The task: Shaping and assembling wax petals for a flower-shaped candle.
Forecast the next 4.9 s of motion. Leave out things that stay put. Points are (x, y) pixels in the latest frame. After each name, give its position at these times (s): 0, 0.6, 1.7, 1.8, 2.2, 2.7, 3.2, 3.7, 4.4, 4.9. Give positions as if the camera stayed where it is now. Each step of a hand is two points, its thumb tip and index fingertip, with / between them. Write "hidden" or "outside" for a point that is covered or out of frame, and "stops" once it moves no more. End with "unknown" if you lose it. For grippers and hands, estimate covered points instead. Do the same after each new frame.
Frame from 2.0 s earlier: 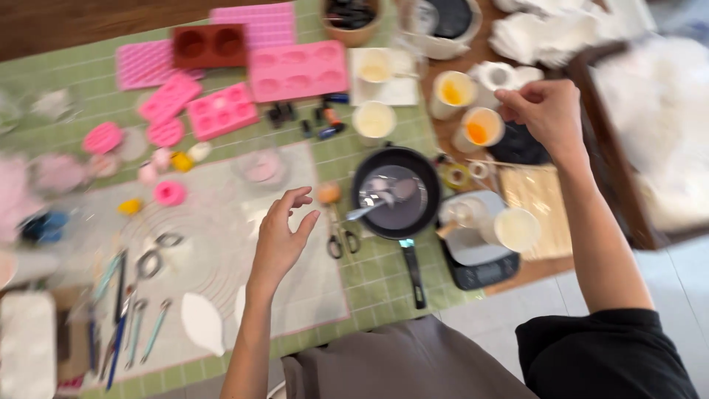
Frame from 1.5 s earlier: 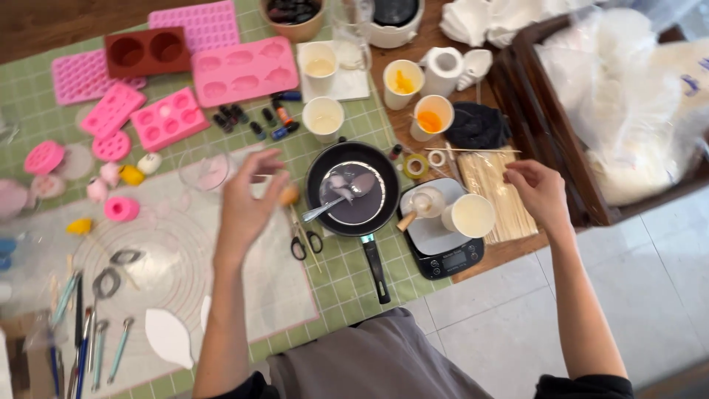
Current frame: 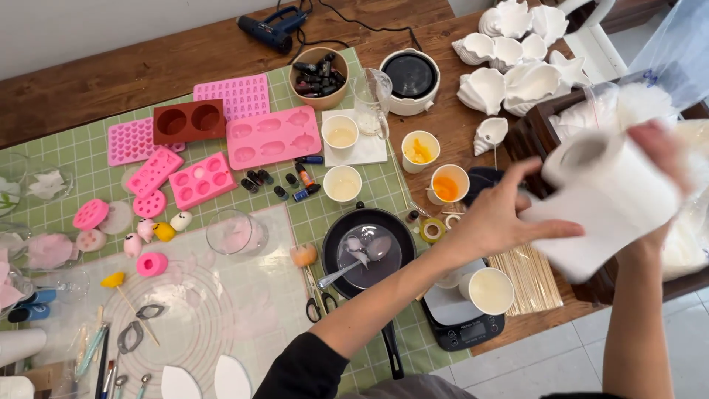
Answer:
clear glass pitcher: (371, 98) (371, 98) (371, 98) (371, 98) (371, 98) (371, 82) (391, 40) (444, 8) (381, 73) (374, 82)
paper towel roll: (604, 177) (510, 138) (470, 134) stops
white paper towel sheet: (571, 235) (451, 172) (398, 151) (407, 171) (397, 175) (303, 51) (313, 44) (378, 102) (361, 96) (361, 96)
left hand: (572, 235)/(532, 166) (464, 163)/(466, 163) (397, 128)/(399, 123) (389, 141)/(394, 141) (395, 172)/(389, 159) (297, 54)/(296, 52) (309, 44)/(310, 52) (362, 96)/(358, 94) (333, 74)/(330, 73) (325, 83)/(320, 84)
right hand: (586, 173)/(602, 140) (531, 139)/(536, 120) (421, 164)/(416, 150) (424, 165)/(420, 155) (415, 166)/(411, 160) (375, 108)/(384, 118) (406, 74)/(405, 82) (462, 54)/(459, 66) (399, 96)/(400, 105) (389, 104)/(391, 113)

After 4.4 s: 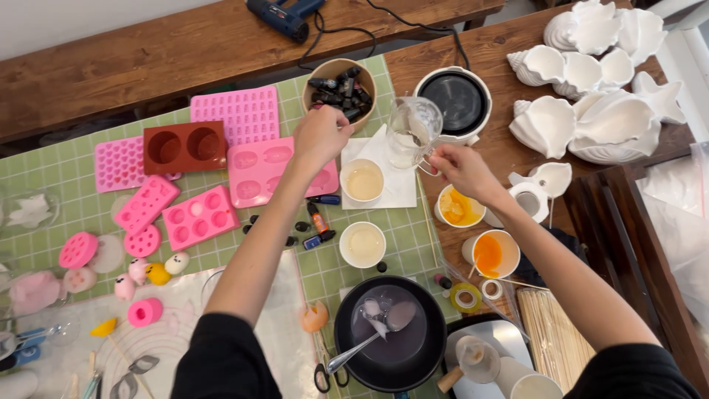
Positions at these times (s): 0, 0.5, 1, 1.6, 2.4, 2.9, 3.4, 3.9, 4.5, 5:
left hand: (350, 130)/(346, 127) (339, 176)/(332, 171) (196, 302)/(197, 286) outside (245, 320)/(252, 311) (252, 312)/(256, 307) (260, 314)/(254, 313) outside outside outside
right hand: (432, 159)/(433, 167) (418, 161)/(419, 169) (432, 165)/(446, 155) outside outside outside outside outside outside outside

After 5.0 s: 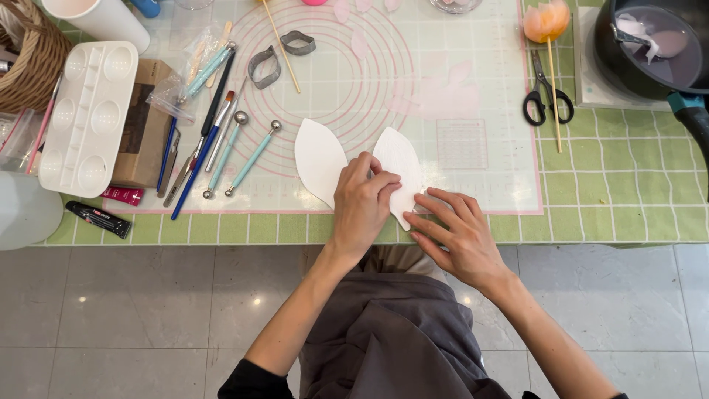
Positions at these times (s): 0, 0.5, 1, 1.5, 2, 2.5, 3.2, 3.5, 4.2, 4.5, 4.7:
white leaf-shaped veiner mold half: (319, 161) (319, 161) (322, 165) (401, 183) (398, 176) (398, 178) (391, 172) (392, 166) stops
left hand: (396, 184)/(396, 179) (374, 165)/(374, 164) (315, 156)/(297, 123) (386, 158)/(378, 134) (385, 154)/(373, 131) (384, 160)/(374, 133) (393, 230)/(393, 226) (402, 221)/(401, 212) (390, 204)/(400, 201) (406, 215)/(406, 197) (397, 206)/(403, 199)
right hand: (416, 235)/(408, 215) (413, 235)/(409, 216) (421, 230)/(417, 213) (432, 191)/(431, 176) (423, 180)/(426, 168) (422, 182)/(424, 169) (429, 216)/(409, 201) (413, 216)/(411, 204) (416, 208)/(415, 197) stops

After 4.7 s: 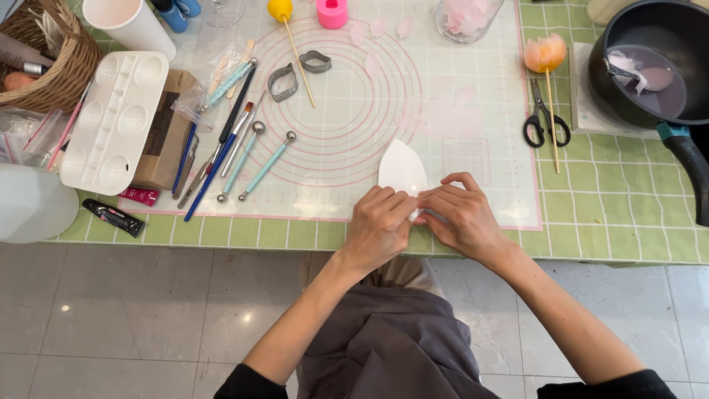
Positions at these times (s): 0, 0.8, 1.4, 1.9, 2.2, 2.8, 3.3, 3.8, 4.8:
white leaf-shaped veiner mold half: (402, 173) (397, 172) (383, 169) (381, 166) (380, 166) (376, 169) (376, 171) (381, 177) (394, 193)
left hand: (405, 214)/(411, 207) (387, 210)/(393, 207) (392, 196)/(396, 192) (402, 196)/(401, 185) (391, 191)/(400, 184) (398, 196)/(402, 185) (406, 207)/(406, 178) (420, 215)/(400, 197) (411, 230)/(405, 206)
right hand: (421, 217)/(424, 209) (424, 210)/(419, 196) (417, 211)/(411, 183) (432, 195)/(413, 179) (429, 194)/(412, 177) (429, 196)/(413, 178) (430, 195)/(415, 177) (427, 200)/(416, 189) (466, 206)/(454, 194)

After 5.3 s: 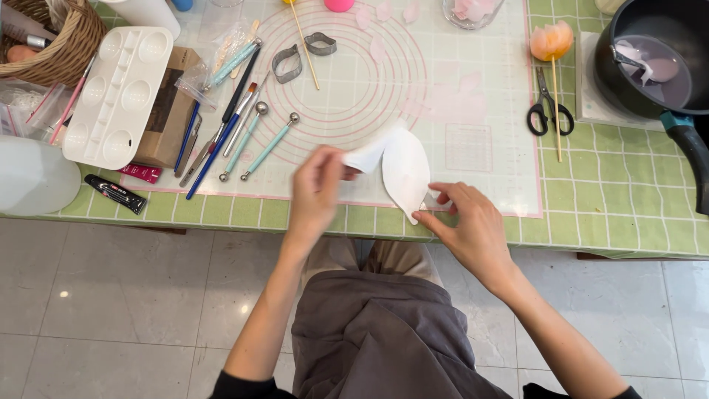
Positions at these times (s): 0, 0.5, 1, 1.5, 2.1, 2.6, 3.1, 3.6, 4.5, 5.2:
white leaf-shaped veiner mold half: (368, 153) (346, 139) stops
pale pink wax petal: (407, 182) (407, 181) (408, 181) (408, 180) (445, 182) (446, 185) (441, 166) (443, 170) (448, 175) (448, 177)
teal ball-tipped modeling tool: (269, 147) (269, 147) (269, 147) (269, 147) (269, 147) (269, 147) (273, 134) (409, 178) (414, 184) (413, 185)
left hand: (347, 160)/(356, 164) (383, 184)/(393, 166) (396, 186)/(404, 170) (410, 189)/(403, 183) (445, 163)/(436, 151) (412, 159)/(414, 147) (263, 147)/(253, 144) (397, 189)/(395, 182) (404, 191)/(398, 189) (403, 195)/(393, 197)
right hand: (415, 217)/(432, 189) (405, 224)/(433, 184) (407, 223)/(432, 182) (406, 223)/(431, 181) (508, 141)/(428, 111) (519, 135)/(424, 101) (508, 123)/(419, 98) (509, 130)/(422, 105) (517, 139)/(429, 117) (519, 141)/(432, 109)

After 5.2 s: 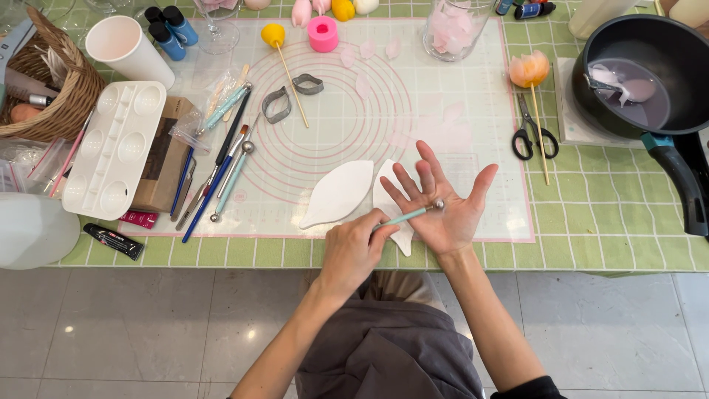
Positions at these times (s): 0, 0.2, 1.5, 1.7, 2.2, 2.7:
pale pink wax petal: (438, 207) (440, 212) (396, 181) (397, 184) (389, 189) (398, 193)
teal ball-tipped modeling tool: (404, 217) (404, 223) (273, 172) (270, 172) (272, 189) (272, 189)
left hand: (396, 226)/(386, 228) (394, 230)/(379, 230) (272, 176)/(268, 184) (269, 176)/(262, 182) (380, 188)/(374, 190) (389, 186)/(381, 190)
right hand: (504, 169)/(418, 143) (504, 166)/(415, 138) (408, 174)/(389, 173) (403, 176)/(388, 186) (404, 177)/(386, 175) (412, 186)/(397, 185)

